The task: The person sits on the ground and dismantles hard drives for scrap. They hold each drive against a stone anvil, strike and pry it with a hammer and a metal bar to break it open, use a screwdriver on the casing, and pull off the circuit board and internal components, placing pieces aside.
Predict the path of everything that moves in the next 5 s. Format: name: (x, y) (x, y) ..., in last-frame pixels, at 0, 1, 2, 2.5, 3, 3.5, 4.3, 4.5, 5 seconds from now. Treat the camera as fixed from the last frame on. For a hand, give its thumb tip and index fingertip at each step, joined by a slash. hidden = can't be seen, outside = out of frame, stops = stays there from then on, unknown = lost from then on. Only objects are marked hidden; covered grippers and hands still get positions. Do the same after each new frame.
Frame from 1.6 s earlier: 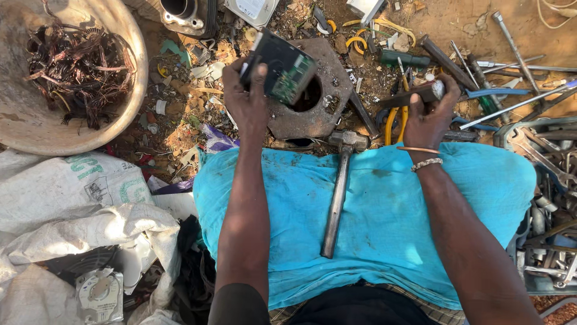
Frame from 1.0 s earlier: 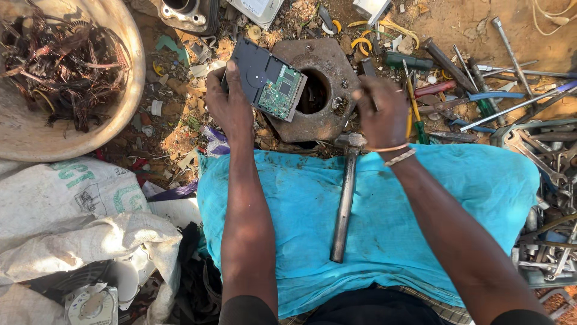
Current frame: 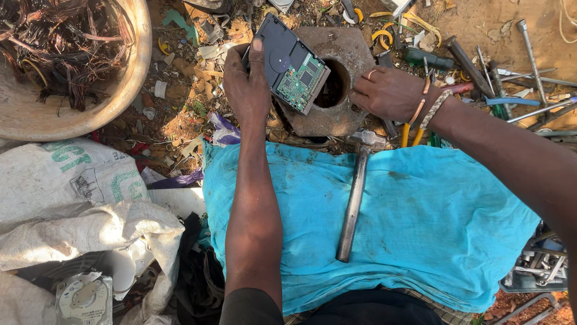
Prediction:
black hard drive with green circuit board: (290, 64) (290, 63) (294, 62) (299, 59) (302, 57) (301, 58) (299, 62) (298, 62) (325, 77)
left hand: (257, 44)/(254, 55) (257, 40)/(256, 50) (259, 39)/(257, 50) (268, 35)/(262, 42) (274, 30)/(270, 40) (276, 29)/(271, 41) (274, 34)/(265, 42) (281, 36)/(266, 39) (324, 67)/(312, 46)
right hand: (368, 106)/(358, 95) (354, 91)/(353, 82) (394, 115)/(392, 106) (436, 97)/(417, 81) (375, 90)/(375, 76) (362, 99)/(355, 82) (385, 48)/(377, 52) (428, 54)/(414, 56) (383, 130)/(393, 117)

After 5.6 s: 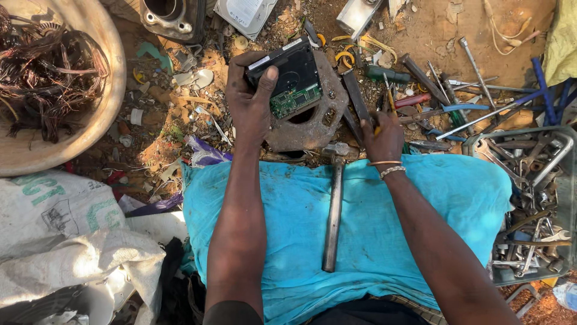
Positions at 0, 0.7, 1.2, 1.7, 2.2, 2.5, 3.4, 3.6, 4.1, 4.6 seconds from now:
black hard drive with green circuit board: (288, 79) (292, 76) (296, 71) (296, 73) (297, 67) (299, 68) (339, 71) (323, 74) (317, 73) (324, 106)
flat steel chisel bar: (357, 99) (383, 98) (319, 81) (299, 66) (288, 68) (288, 72) (312, 129) (309, 124) (324, 142) (316, 178)
left hand: (275, 71)/(263, 57) (279, 59)/(275, 53) (298, 64)/(284, 45) (299, 64)/(284, 41) (321, 85)/(308, 58) (323, 84)/(312, 60) (330, 82)/(344, 59) (321, 76)/(324, 52) (309, 93)/(311, 62) (319, 114)/(322, 87)
right hand: (364, 121)/(373, 114) (400, 120)/(402, 110) (340, 87)/(360, 66) (327, 73)/(326, 60) (319, 77)/(315, 62) (322, 73)/(313, 56) (337, 155)/(367, 128) (315, 135)/(329, 101) (387, 123)/(399, 114) (359, 135)/(356, 119)

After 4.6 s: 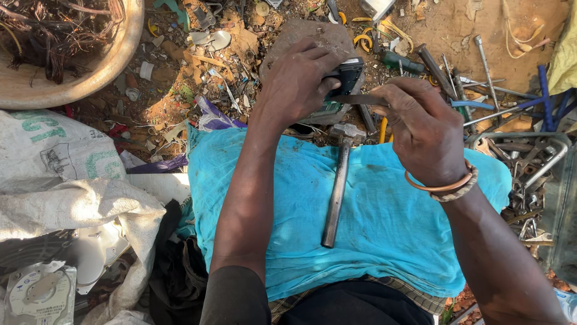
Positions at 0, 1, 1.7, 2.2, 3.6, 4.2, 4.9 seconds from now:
black hard drive with green circuit board: (343, 79) (303, 28) (299, 22) (300, 19) (304, 22) (308, 26) (307, 16)
flat steel chisel bar: (370, 100) (312, 43) (314, 35) (325, 25) (322, 35) (324, 34) (325, 41)
metal-handled hammer: (340, 178) (340, 178) (340, 178) (338, 182) (363, 162) (350, 157) (350, 157)
left hand: (336, 87)/(344, 59) (293, 45)/outside (311, 53)/(311, 25) (310, 50)/(309, 23) (303, 48)/(323, 11) (306, 51)/outside (319, 52)/(319, 7)
right hand: (380, 105)/(381, 86) (331, 48)/(323, 29) (323, 42)/(314, 20) (335, 157)/(363, 136) (357, 141)/(353, 128) (324, 40)/(326, 13) (347, 41)/(343, 22)

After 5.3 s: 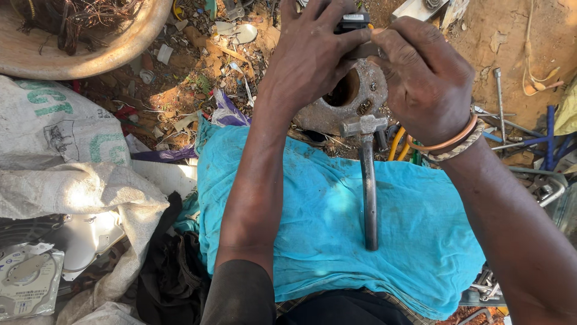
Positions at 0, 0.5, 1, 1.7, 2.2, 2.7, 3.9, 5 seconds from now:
black hard drive with green circuit board: (352, 23) (327, 47) (332, 11) (339, 15) hidden hidden hidden (334, 45)
flat steel chisel bar: (365, 50) (359, 36) (354, 21) (356, 25) (359, 25) (360, 29) (354, 38) (349, 50)
metal-handled hammer: (369, 173) (369, 173) (373, 173) outside (461, 75) (566, 74) outside (369, 171)
left hand: (358, 58)/(371, 31) (345, 53)/(345, 35) (346, 43)/(341, 20) (340, 49)/(340, 29) (347, 48)/(354, 10) (345, 51)/(356, 10) (345, 58)/(353, 9) (318, 49)/(346, 16)
right hand: (379, 60)/(382, 39) (373, 66)/(395, 28) (362, 158)/(361, 165) (511, 92)/outside (440, 103)/(491, 43) (471, 98)/(529, 32) (476, 84)/(535, 11) (358, 71)/(391, 28)

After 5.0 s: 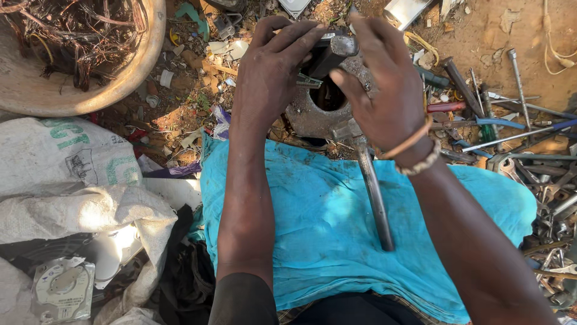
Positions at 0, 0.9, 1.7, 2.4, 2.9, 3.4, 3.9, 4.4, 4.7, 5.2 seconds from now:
black hard drive with green circuit board: (316, 54) (326, 51) (344, 46) (332, 44) (356, 55) (348, 50) (252, 61) (338, 62) (339, 75) (345, 76)
flat steel chisel bar: (331, 57) (350, 61) (352, 62) (365, 51) (367, 78) (352, 78) (368, 83) (405, 69) (409, 70) (377, 76)
left hand: (302, 60)/(322, 25) (322, 54)/(318, 30) (348, 49)/(337, 26) (336, 42)/(321, 30) (349, 68)/(342, 48) (344, 61)/(339, 37) (246, 44)/(228, 41) (325, 59)/(310, 43) (329, 74)/(322, 49) (347, 68)/(337, 57)
right hand: (339, 78)/(365, 32) (350, 70)/(361, 48) (360, 64)/(371, 58) (374, 46)/(387, 35) (369, 88)/(385, 76) (358, 96)/(376, 78) (371, 97)/(386, 93) (424, 83)/(416, 56) (416, 82)/(415, 60) (392, 85)/(385, 66)

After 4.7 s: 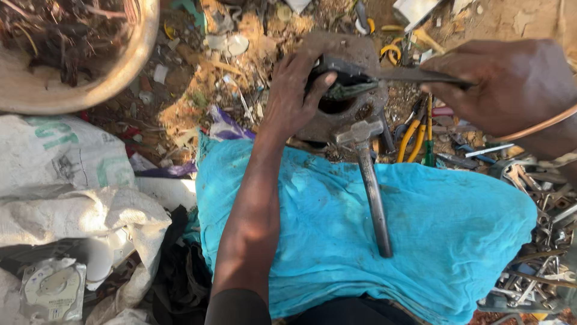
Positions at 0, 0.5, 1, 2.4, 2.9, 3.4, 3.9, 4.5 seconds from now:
black hard drive with green circuit board: (344, 78) (351, 79) (354, 81) (359, 86) (336, 95) (336, 94) (360, 76) (364, 76)
flat steel chisel bar: (419, 77) (385, 81) (383, 83) (389, 85) (401, 74) (402, 75) (398, 75) (403, 76)
metal-handled hammer: (370, 181) (370, 181) (370, 181) (370, 181) (370, 181) (452, 179) (576, 175) outside
left hand: (334, 77)/(327, 49) (353, 71)/(344, 58) (354, 82)/(359, 60) (357, 93)/(368, 76) (365, 89)/(383, 71) (366, 89)/(381, 77) (360, 86)/(373, 77) (363, 85)/(388, 72)
right hand: (426, 90)/(426, 67) (400, 92)/(394, 71) (393, 91)/(392, 78) (401, 92)/(406, 53) (439, 100)/(480, 70) (441, 182)/(429, 187) (548, 175)/(530, 178) outside/(572, 173)

